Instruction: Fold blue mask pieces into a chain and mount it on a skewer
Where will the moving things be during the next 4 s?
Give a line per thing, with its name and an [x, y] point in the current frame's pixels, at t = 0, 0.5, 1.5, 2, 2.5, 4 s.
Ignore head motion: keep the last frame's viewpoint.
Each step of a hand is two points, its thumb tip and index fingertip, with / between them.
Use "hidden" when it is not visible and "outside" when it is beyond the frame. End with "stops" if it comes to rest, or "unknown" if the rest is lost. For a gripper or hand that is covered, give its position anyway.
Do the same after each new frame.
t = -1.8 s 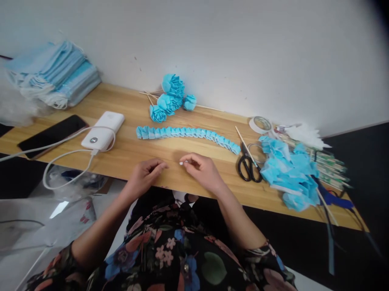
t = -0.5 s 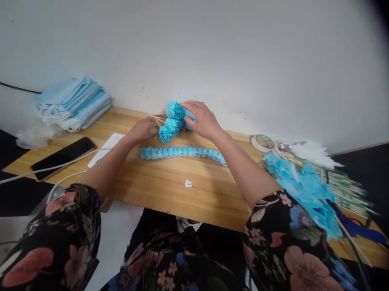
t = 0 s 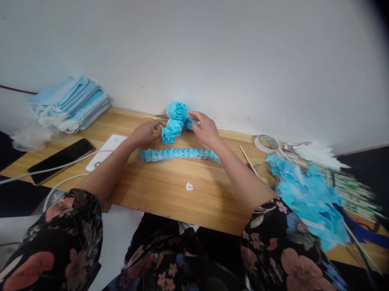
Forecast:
left hand: [161, 133]/[162, 125] [160, 134]/[164, 133] [160, 129]/[162, 130] [157, 130]/[160, 129] [162, 120]/[158, 107] [175, 109]/[169, 92]
right hand: [194, 125]/[186, 114] [184, 128]/[173, 122] [167, 126]/[163, 121] [194, 112]/[186, 96] [209, 140]/[204, 129] [198, 125]/[193, 113]

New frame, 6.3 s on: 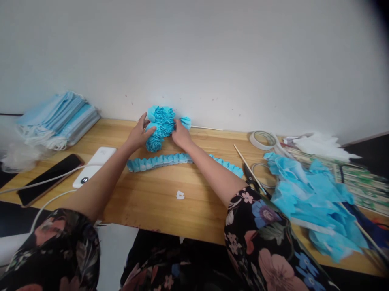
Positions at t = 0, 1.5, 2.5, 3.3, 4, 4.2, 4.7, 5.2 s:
left hand: [156, 128]/[148, 112] [158, 144]/[149, 120] [156, 143]/[146, 121] [156, 191]/[155, 193] [159, 192]/[161, 194] stops
right hand: [175, 131]/[173, 120] [194, 159]/[188, 147] [195, 160]/[187, 151] [203, 130]/[197, 128] [202, 126]/[198, 126] [201, 127]/[197, 127] [203, 127]/[196, 124] [171, 142]/[165, 144]

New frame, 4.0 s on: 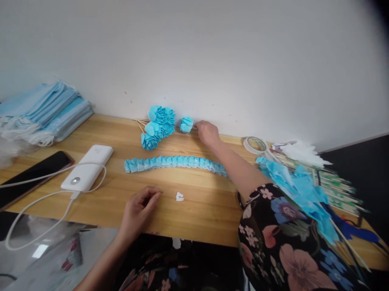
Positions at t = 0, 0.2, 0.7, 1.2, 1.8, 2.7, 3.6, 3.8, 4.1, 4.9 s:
left hand: [159, 193]/[160, 196] [159, 194]/[160, 197] [158, 193]/[159, 196] [157, 193]/[160, 198] [158, 193]/[160, 199] [156, 141]/[148, 118] [163, 137]/[158, 116] [161, 137]/[159, 117] stops
right hand: [200, 129]/[196, 129] [200, 130]/[195, 130] [202, 129]/[194, 127] [171, 143]/[164, 144] [154, 150]/[146, 149] unknown

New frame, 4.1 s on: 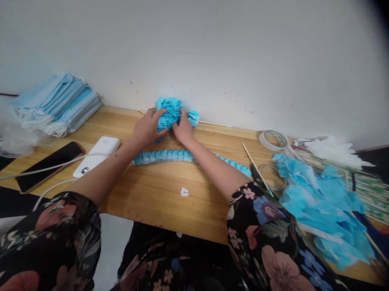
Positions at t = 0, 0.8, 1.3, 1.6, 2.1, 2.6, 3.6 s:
right hand: [176, 123]/[180, 109] [178, 105]/[179, 99] [176, 105]/[175, 105] [175, 104]/[175, 104] [175, 104]/[176, 104] [175, 101]/[175, 108] unknown

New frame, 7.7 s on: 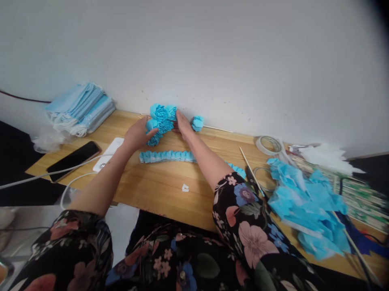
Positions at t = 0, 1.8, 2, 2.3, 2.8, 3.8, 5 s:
right hand: [176, 107]/[171, 113] [175, 113]/[175, 109] [177, 116]/[175, 113] [180, 116]/[176, 112] [187, 135]/[181, 129] [169, 124]/[167, 127] [168, 121]/[167, 123]

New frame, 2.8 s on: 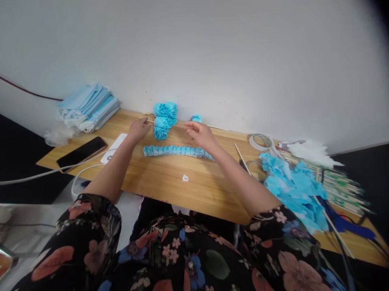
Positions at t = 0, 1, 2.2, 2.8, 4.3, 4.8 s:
left hand: [151, 125]/[152, 121] [159, 135]/[158, 138] [161, 134]/[159, 138] [165, 134]/[163, 133] unknown
right hand: [188, 130]/[183, 125] [171, 122]/[169, 124] [170, 119]/[169, 121] [170, 117]/[169, 120] [170, 135]/[169, 125] [174, 135]/[171, 126]

